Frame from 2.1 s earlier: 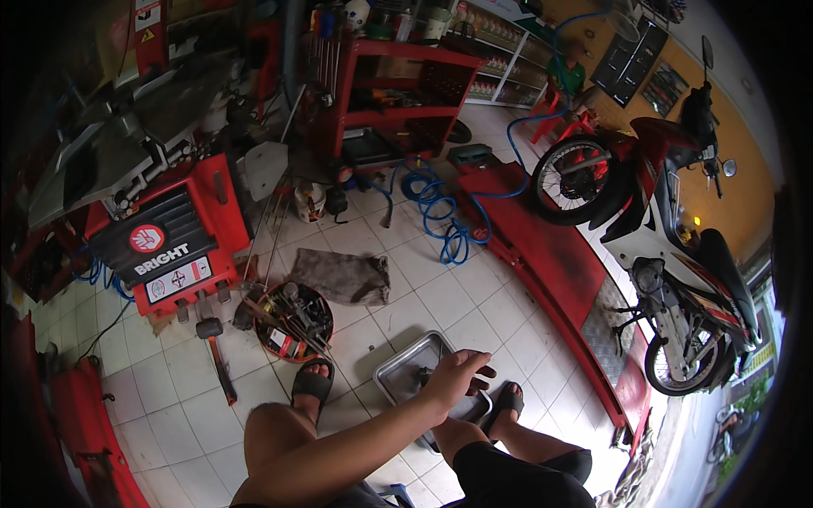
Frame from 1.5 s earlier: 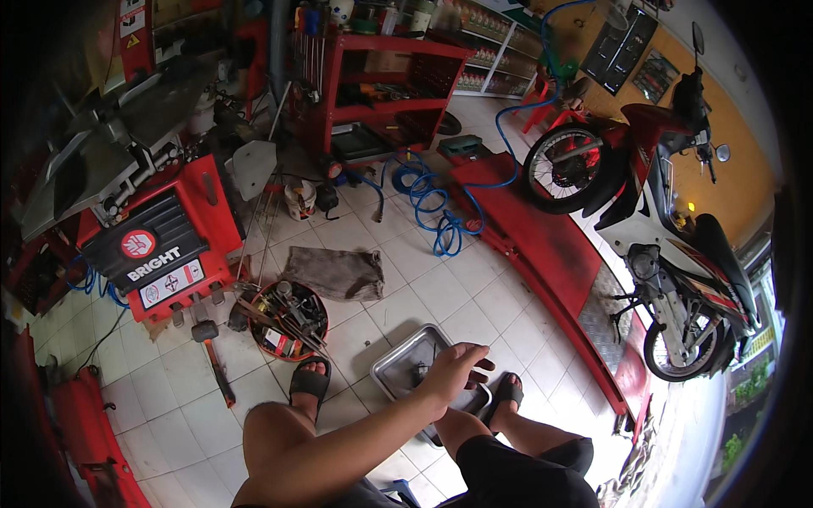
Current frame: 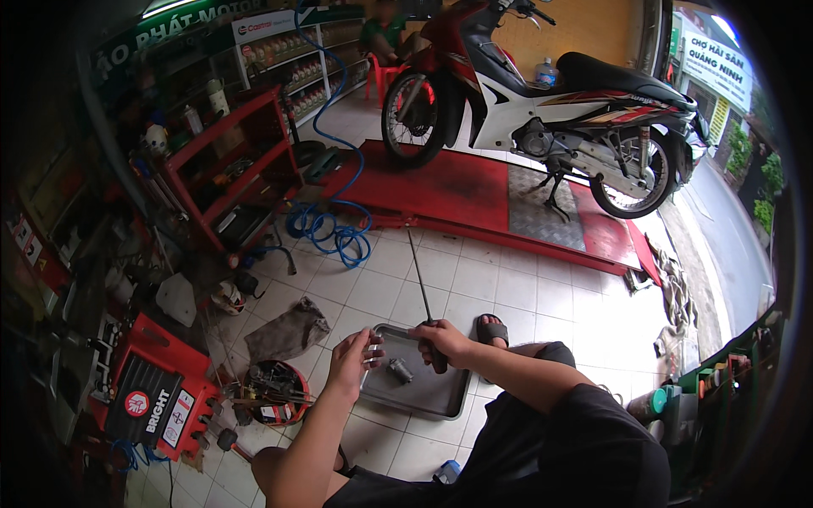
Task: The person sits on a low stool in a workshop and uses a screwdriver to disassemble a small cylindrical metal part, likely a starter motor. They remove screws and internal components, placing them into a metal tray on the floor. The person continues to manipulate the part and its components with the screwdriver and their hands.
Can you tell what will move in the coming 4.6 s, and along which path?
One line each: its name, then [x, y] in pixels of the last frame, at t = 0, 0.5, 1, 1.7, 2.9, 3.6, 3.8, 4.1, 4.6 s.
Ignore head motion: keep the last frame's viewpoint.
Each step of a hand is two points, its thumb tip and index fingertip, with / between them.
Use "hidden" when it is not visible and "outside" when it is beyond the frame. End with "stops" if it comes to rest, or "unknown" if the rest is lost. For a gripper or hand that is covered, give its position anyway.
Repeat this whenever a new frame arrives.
long screwdriver with dark handle: [426, 305] [376, 334] [371, 337] [356, 339] [374, 328] stops
left hand: [365, 332]/[374, 335] [386, 343]/[387, 344] [363, 330]/[368, 334] [354, 330]/[358, 332] [388, 340]/[390, 340] [381, 334]/[387, 340] stops
right hand: [411, 331]/[414, 338] [389, 373]/[396, 374] [383, 375]/[397, 384] [379, 379]/[383, 382] [389, 370]/[389, 370] [391, 370]/[399, 372] [393, 372]/[396, 371] [391, 372]/[396, 375] [391, 374]/[398, 378]

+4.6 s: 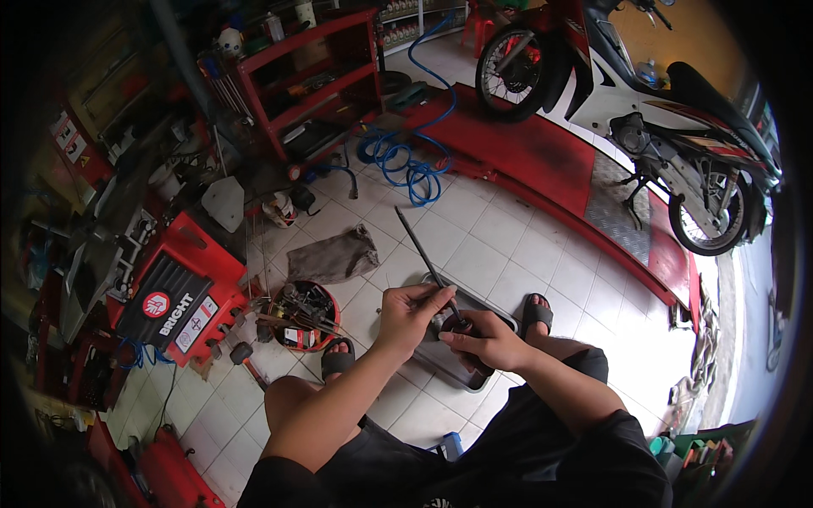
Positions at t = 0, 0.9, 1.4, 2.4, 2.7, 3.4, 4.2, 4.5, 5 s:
long screwdriver with dark handle: [441, 286] [434, 281] [506, 259] [492, 269] [496, 275] [479, 272] [477, 271] [478, 273] [463, 282]
left hand: [449, 292]/[451, 298] [440, 287]/[444, 291] [465, 335]/[453, 328] [436, 379]/[426, 359] [436, 378]/[428, 357] [434, 375]/[427, 350] [433, 376]/[425, 349] [434, 375]/[428, 347] [427, 376]/[421, 341]
right hand: [446, 336]/[449, 341] [452, 314]/[446, 328] [516, 268]/[501, 294] [501, 280]/[486, 297] [505, 282]/[486, 296] [488, 284]/[472, 303] [486, 285]/[467, 302] [486, 285]/[468, 302] [472, 290]/[451, 312]

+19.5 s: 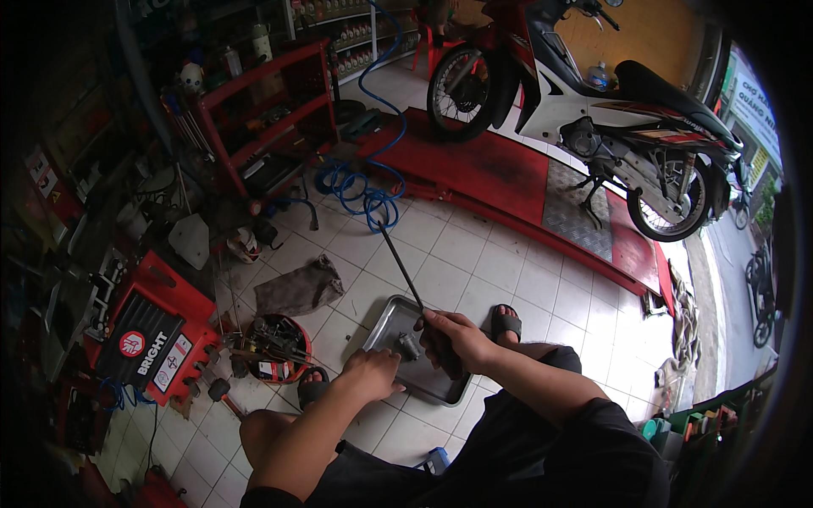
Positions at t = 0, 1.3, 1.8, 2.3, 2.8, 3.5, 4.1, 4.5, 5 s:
long screwdriver with dark handle: [418, 300] [418, 300] [418, 300] [428, 298] [417, 305] [407, 323] [401, 319] [397, 318] [377, 317]
left hand: [399, 387]/[391, 360] [399, 387]/[390, 360] [401, 389]/[392, 359] [403, 387]/[396, 362] [406, 357]/[391, 341] [397, 303]/[404, 315] [386, 299]/[393, 307] [380, 295]/[389, 304] [339, 284]/[346, 289]
right hand: [430, 309]/[419, 329] [430, 309]/[417, 328] [431, 309]/[419, 329] [438, 307]/[427, 325] [430, 318]/[423, 334] [420, 342]/[414, 351] [416, 341]/[408, 348] [414, 340]/[408, 350] [411, 353]/[401, 348]

